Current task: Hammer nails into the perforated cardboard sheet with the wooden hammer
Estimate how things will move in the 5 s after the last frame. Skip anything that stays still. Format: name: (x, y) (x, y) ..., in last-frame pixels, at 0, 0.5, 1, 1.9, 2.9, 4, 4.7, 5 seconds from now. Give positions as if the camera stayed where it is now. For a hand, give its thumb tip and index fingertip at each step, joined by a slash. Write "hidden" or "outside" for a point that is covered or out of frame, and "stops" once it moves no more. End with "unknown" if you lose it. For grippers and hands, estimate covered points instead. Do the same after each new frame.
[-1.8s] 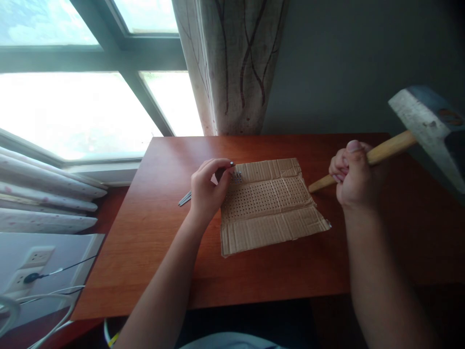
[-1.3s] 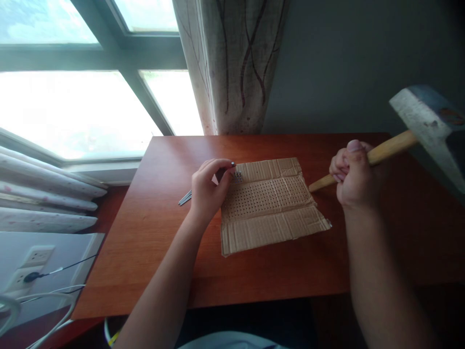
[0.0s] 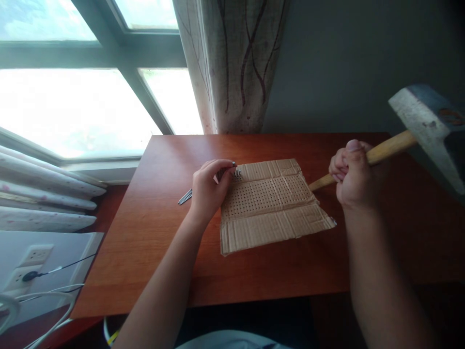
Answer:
wooden-handled hammer: (395, 144) (323, 147) (259, 149) (261, 154) (263, 154) (260, 146) (256, 154) (257, 155)
left hand: (232, 170)/(234, 169) (233, 171)/(235, 170) (232, 171)/(235, 169) (232, 172)/(236, 171) (240, 182)/(237, 170) stops

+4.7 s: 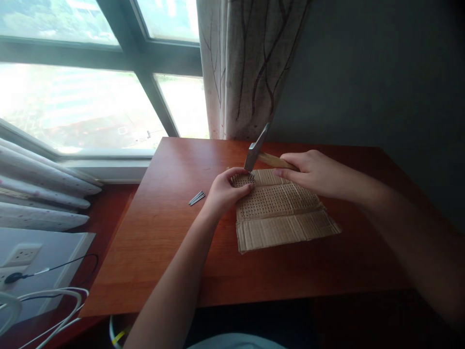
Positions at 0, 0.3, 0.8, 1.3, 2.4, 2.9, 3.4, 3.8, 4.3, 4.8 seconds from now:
wooden-handled hammer: (272, 161) (273, 161) (271, 165) hidden (397, 157) (402, 157) (399, 155) (401, 157) stops
steel nail: hidden hidden hidden hidden hidden hidden hidden (196, 195) (194, 181) (243, 170)
left hand: (253, 186)/(249, 175) (252, 186)/(249, 175) (253, 186)/(250, 174) (253, 187)/(249, 176) (254, 186)/(250, 175) (209, 177)/(206, 171) (196, 194)/(194, 197) (195, 194)/(194, 197) (199, 184)/(199, 181) (244, 172)/(241, 170)

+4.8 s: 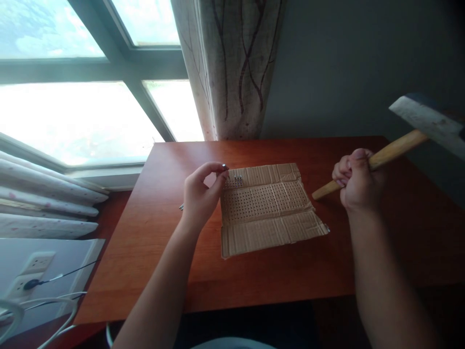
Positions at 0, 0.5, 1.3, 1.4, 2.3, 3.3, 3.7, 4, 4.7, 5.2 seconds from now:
wooden-handled hammer: (395, 149) (382, 149) (312, 170) (310, 173) (315, 172) (322, 177) (316, 191) (312, 194) stops
steel nail: (227, 172) (227, 173) (222, 172) (222, 171) (227, 170) (229, 175) (231, 177) (230, 177) (234, 178) (235, 177)
left hand: (227, 175)/(226, 172) (226, 174)/(225, 172) (227, 174)/(224, 175) (227, 174)/(224, 175) (229, 174)/(227, 173) (232, 174)/(230, 174) (232, 176)/(233, 176) (231, 175)/(232, 175) (234, 177)/(236, 177) (234, 179)/(236, 177)
right hand: (353, 150)/(357, 171) (344, 151)/(348, 171) (302, 175)/(308, 189) (299, 178)/(306, 191) (298, 180)/(304, 190) (307, 185)/(314, 195) (301, 197)/(308, 209) (298, 201)/(305, 210) stops

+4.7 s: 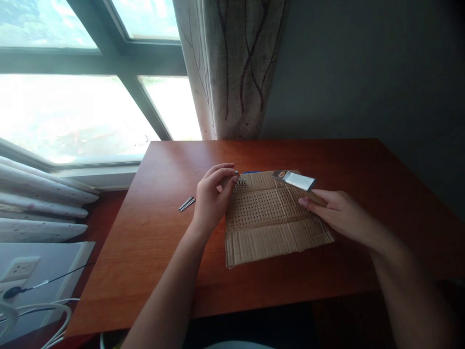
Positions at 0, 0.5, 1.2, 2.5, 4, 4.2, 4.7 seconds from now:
wooden-handled hammer: (313, 197) (312, 197) (299, 176) (267, 167) stops
left hand: (237, 178)/(238, 178) (237, 179)/(238, 178) (237, 180)/(238, 180) (236, 180)/(238, 180) (231, 179)/(227, 178) (235, 184)/(233, 185) (241, 188)/(232, 185)
right hand: (300, 203)/(306, 214) (300, 202)/(306, 212) (295, 185)/(312, 199) (271, 178)/(289, 189) stops

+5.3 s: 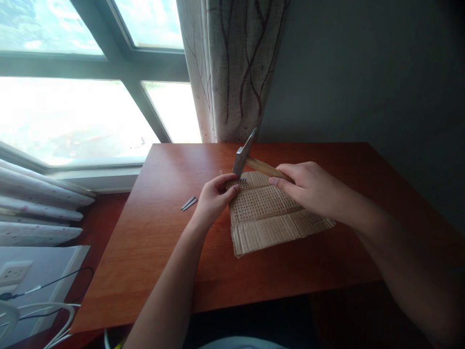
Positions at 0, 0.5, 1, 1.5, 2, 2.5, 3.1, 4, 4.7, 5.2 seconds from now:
wooden-handled hammer: (268, 170) (275, 168) (268, 171) (274, 170) (278, 166) (271, 170) (266, 172) (265, 174) (273, 167) (360, 139)
left hand: (242, 187)/(240, 178) (243, 187)/(241, 177) (242, 187)/(240, 176) (243, 187)/(241, 177) (243, 187)/(242, 177) (242, 188)/(241, 178) (243, 188)/(241, 178) (243, 187)/(242, 177) (242, 187)/(242, 178) (239, 183)/(230, 165)
right hand: (271, 180)/(287, 191) (276, 179)/(294, 191) (271, 181)/(285, 192) (276, 180)/(294, 192) (279, 177)/(300, 189) (272, 180)/(289, 193) (267, 182)/(280, 193) (270, 183)/(284, 194) (276, 178)/(290, 189) (334, 149)/(339, 166)

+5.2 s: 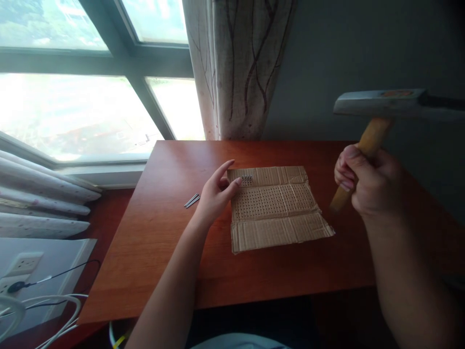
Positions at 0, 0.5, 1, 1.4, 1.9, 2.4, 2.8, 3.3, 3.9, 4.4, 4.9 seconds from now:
wooden-handled hammer: (373, 137) (390, 152) (391, 157) (391, 160) (393, 159) (394, 161) stops
steel nail: hidden hidden hidden hidden hidden hidden (191, 197) (188, 182) (238, 172) stops
left hand: (243, 180)/(234, 162) (227, 170)/(228, 169) (226, 171)/(229, 173) (213, 177)/(212, 175) (192, 198)/(190, 201) (193, 197)/(190, 201) (192, 197)/(190, 201) (192, 185)/(191, 183) (239, 174)/(237, 171) stops
right hand: (344, 147)/(348, 165) (356, 153)/(350, 168) (360, 158)/(347, 172) (355, 160)/(350, 176) (356, 160)/(351, 175) (358, 162)/(352, 176) (357, 162)/(352, 178) stops

